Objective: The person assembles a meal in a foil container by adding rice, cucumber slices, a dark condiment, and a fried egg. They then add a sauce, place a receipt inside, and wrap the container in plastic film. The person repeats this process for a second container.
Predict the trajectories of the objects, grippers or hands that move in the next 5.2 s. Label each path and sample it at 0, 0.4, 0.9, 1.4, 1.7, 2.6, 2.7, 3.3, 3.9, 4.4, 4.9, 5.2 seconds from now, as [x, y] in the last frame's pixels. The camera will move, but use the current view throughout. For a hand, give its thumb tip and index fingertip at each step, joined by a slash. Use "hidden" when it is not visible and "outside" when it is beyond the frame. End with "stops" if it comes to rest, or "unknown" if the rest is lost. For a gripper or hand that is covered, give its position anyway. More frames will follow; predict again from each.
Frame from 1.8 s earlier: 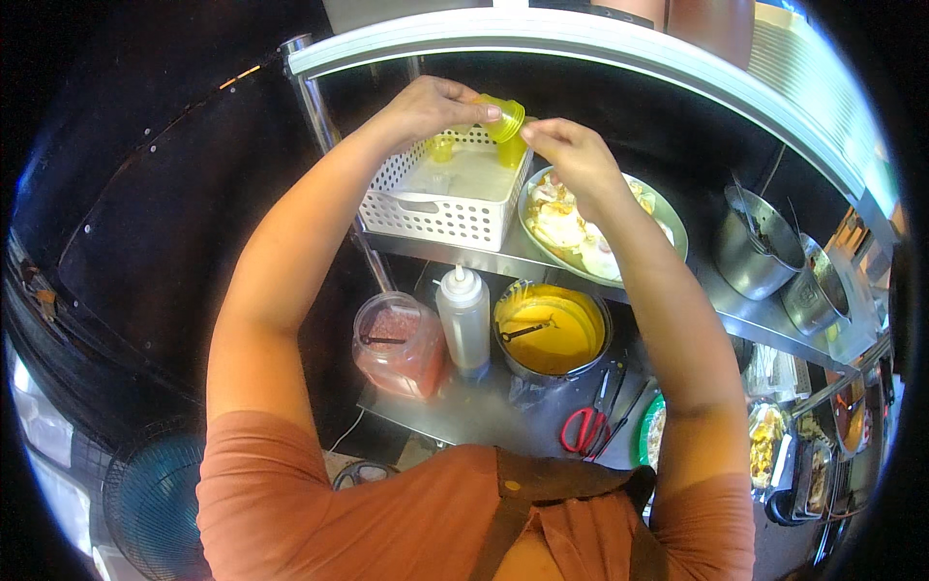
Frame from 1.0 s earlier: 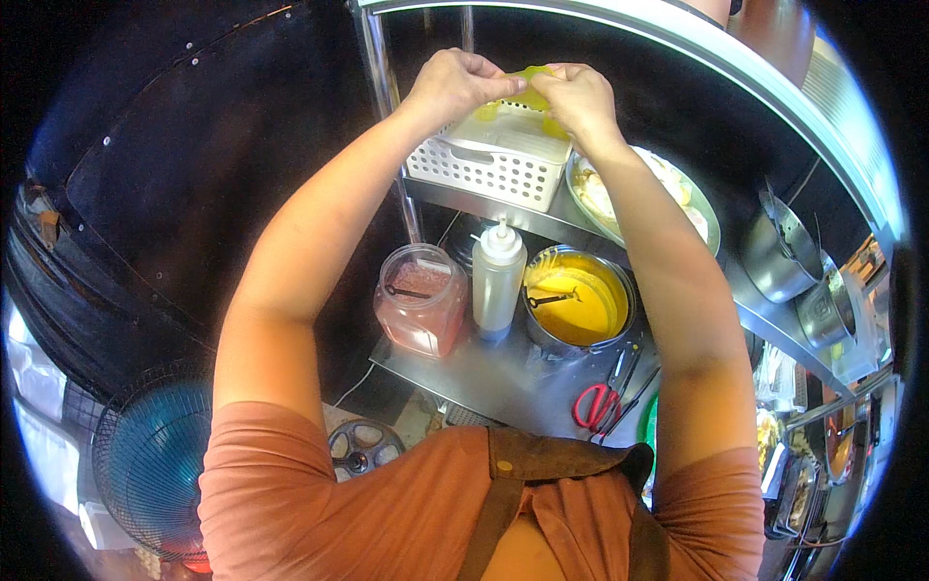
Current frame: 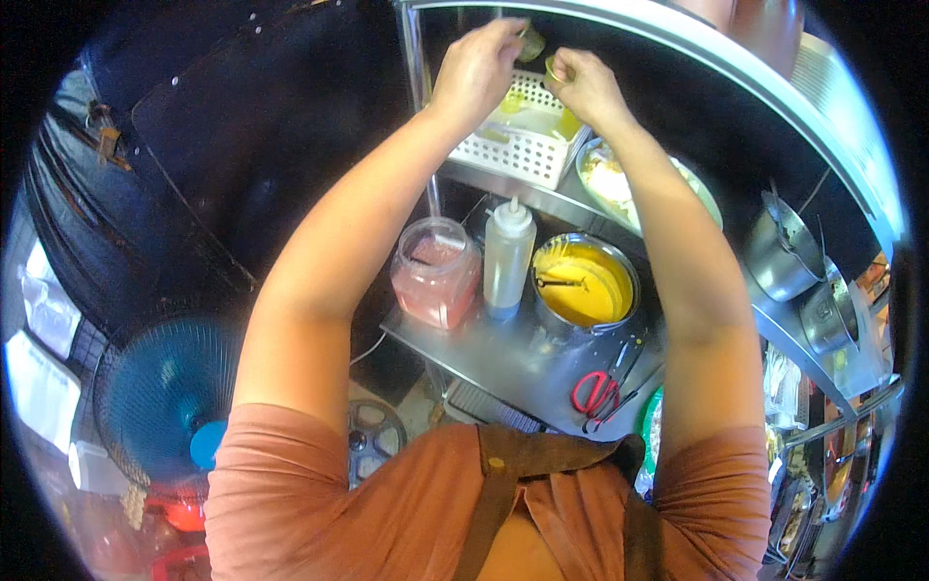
small yellow sauce cup: [557, 70] [558, 211] [513, 308] [470, 270] [460, 253] [608, 352] [657, 392] [689, 405] [715, 415] hidden hidden hidden
small yellow sauce cup: hidden [557, 217] [514, 313] [471, 275] [462, 257] hidden hidden [696, 501] [681, 446] [623, 407] [735, 541] [772, 569]
small black spoon: [422, 261] [422, 261] [414, 255] [405, 249] [424, 240] hidden hidden hidden hidden hidden hidden hidden
left hand: [517, 53]/[523, 30] [500, 173]/[514, 163] [445, 261]/[444, 257] [391, 258]/[391, 250] [381, 261]/[384, 249] [596, 371]/[597, 329] [646, 409]/[658, 373] [684, 398]/[683, 385] [553, 291]/[549, 286] [532, 284]/[524, 285] [770, 474]/[767, 470] [823, 443]/[820, 423]
right hand: [539, 84]/[562, 80] [538, 235]/[549, 190] [499, 327]/[519, 286] [455, 282]/[484, 246] [444, 266]/[477, 228] [579, 364]/[628, 332] [633, 406]/[680, 381] [684, 498]/[727, 493] [665, 452]/[716, 425] [611, 423]/[662, 384] [718, 547]/[761, 537] [760, 571]/[791, 564]

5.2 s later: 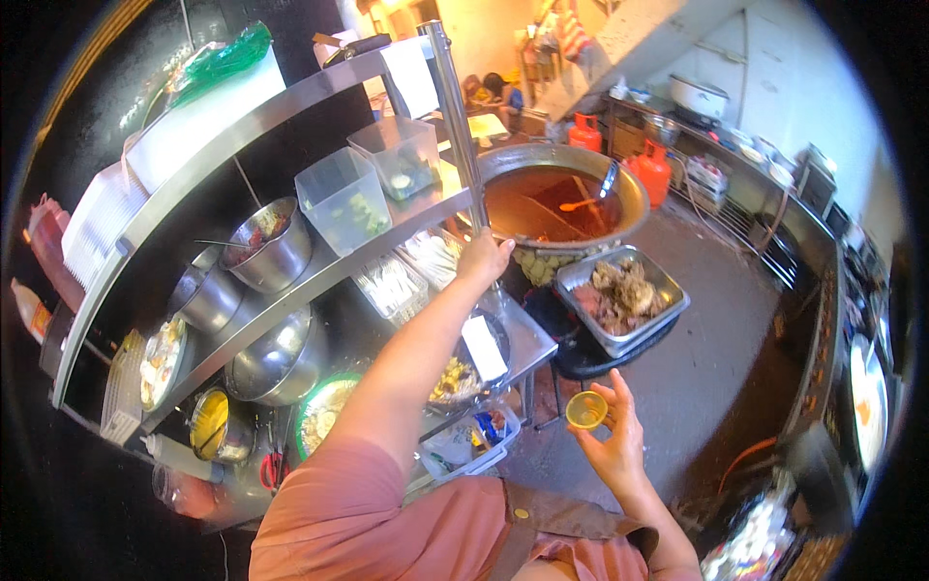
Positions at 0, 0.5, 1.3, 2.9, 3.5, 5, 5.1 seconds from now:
small yellow sauce cup: [586, 410] [617, 309] [630, 272] [603, 226] [557, 222] hidden hidden
metal ladle: hidden [526, 217] [570, 208] [589, 189] [590, 171] hidden hidden
left hand: [513, 243]/[491, 238] [532, 227]/[519, 235] [576, 215]/[570, 216] [586, 173]/[579, 181] [575, 154]/[569, 162] [331, 405]/[312, 397] [332, 403]/[315, 398]
right hand: [572, 428]/[615, 372] [610, 316]/[632, 265] [650, 257]/[656, 216] [617, 219]/[621, 184] [582, 215]/[591, 182] [456, 372]/[440, 319] [469, 354]/[452, 300]

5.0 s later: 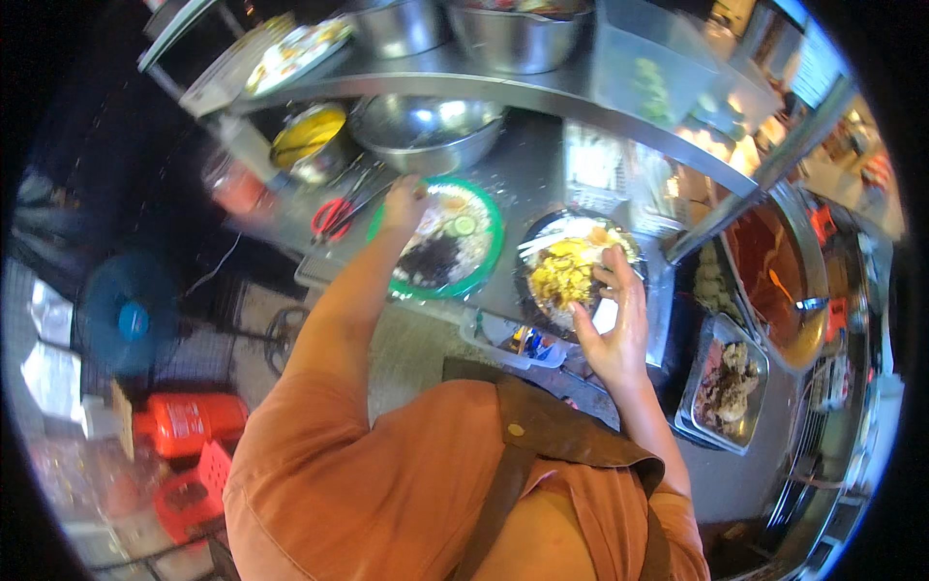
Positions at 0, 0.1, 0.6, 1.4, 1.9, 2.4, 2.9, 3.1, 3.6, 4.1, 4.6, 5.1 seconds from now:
white paper receipt: [822, 69] [822, 69] [822, 69] [815, 66] [452, 311] [439, 327] [500, 323] [506, 325] [491, 328] [471, 311] stops
white paper receipt: [817, 103] [817, 103] [817, 103] [817, 103] [818, 93] [819, 81] [819, 70] [821, 82] [834, 90] hidden [860, 154] outside
left hand: [428, 201]/[416, 180] [430, 199]/[418, 182] [435, 165]/[423, 157] unknown
right hand: [574, 305]/[614, 249] [602, 305]/[644, 248] [807, 143]/[791, 134] [794, 112]/[773, 104] [782, 126]/[770, 119] [783, 105]/[763, 97] [782, 55]/[751, 42] [783, 63]/[760, 41] [796, 81]/[782, 46] [827, 105]/[816, 75] [827, 163]/[815, 123] outside

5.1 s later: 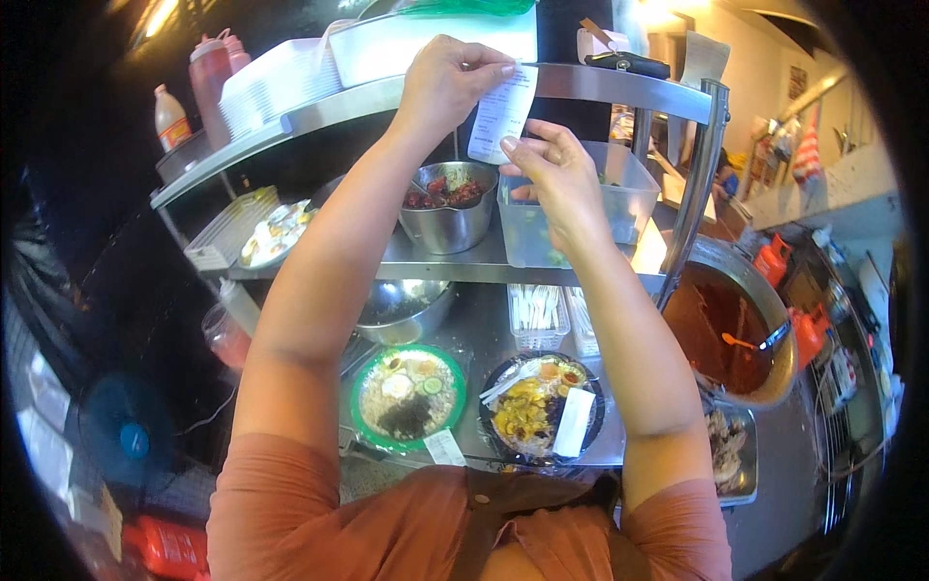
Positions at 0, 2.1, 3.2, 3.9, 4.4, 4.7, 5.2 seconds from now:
white paper receipt: [502, 113] hidden hidden hidden [470, 123] stops
left hand: [508, 73]/[504, 58] [336, 376]/[336, 369] [380, 377]/[372, 374] [389, 425]/[389, 419] [344, 397]/[354, 417] [319, 276]/[325, 255] [334, 476]/[324, 476]
right hand: [516, 143]/[521, 138] [619, 414]/[618, 414] [621, 413]/[623, 410] [600, 428]/[608, 408] [575, 385]/[591, 344] [491, 310]/[510, 214] [378, 413]/[364, 390]

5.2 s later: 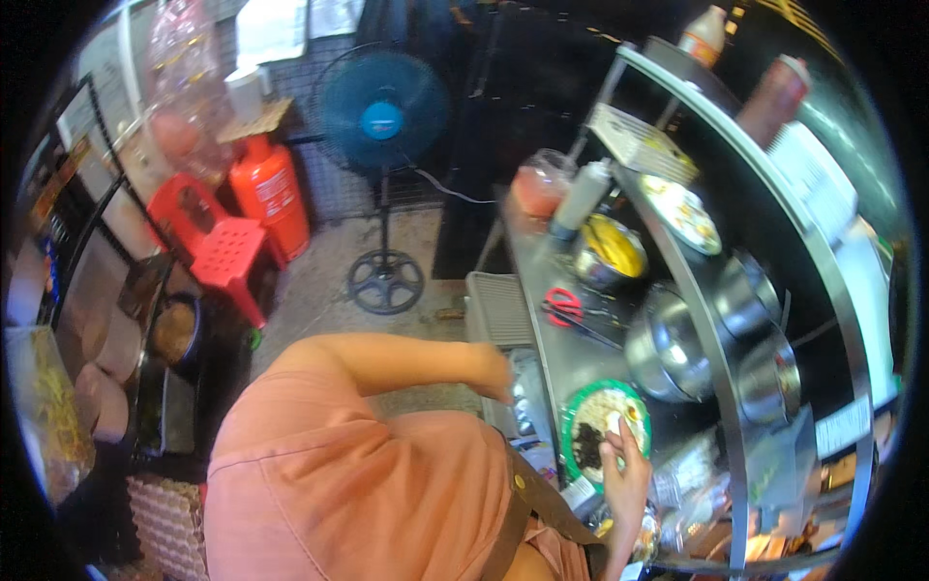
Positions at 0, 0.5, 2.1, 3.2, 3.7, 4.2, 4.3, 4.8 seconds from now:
left hand: [505, 404]/[491, 384] [316, 305]/[324, 302] [351, 257]/[352, 259] unknown
right hand: [610, 446]/[623, 419] [456, 229]/[482, 189] [367, 59]/[389, 53] unknown

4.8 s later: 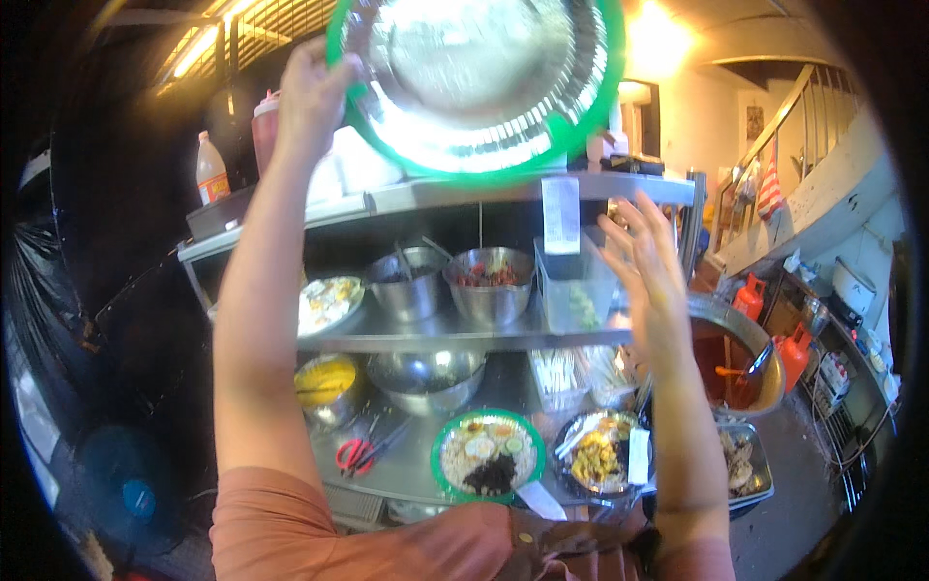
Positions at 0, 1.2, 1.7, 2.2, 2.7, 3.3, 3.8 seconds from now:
empty green-rimmed foil plate: [476, 65] [328, 520] [399, 509] [392, 472] [375, 444] [453, 449] hidden
red-handled scissors: [357, 449] [357, 449] [369, 441] [331, 464] [344, 466] [672, 463] [700, 458]
metal tongs with dark handle: [382, 443] [382, 443] [392, 441] [340, 452] [358, 454] [691, 479] [718, 467]
left hand: [358, 62]/[344, 48] [314, 517]/[308, 497] [378, 463]/[375, 444] [335, 475]/[333, 476] [333, 490]/[329, 492] [659, 496]/[655, 482] [692, 484]/[694, 472]
right hand: [645, 231]/[635, 200] [392, 521]/[401, 506] [473, 516]/[485, 501] [445, 473]/[453, 459] [419, 469]/[443, 442] [687, 519]/[698, 512] [718, 537]/[709, 534]

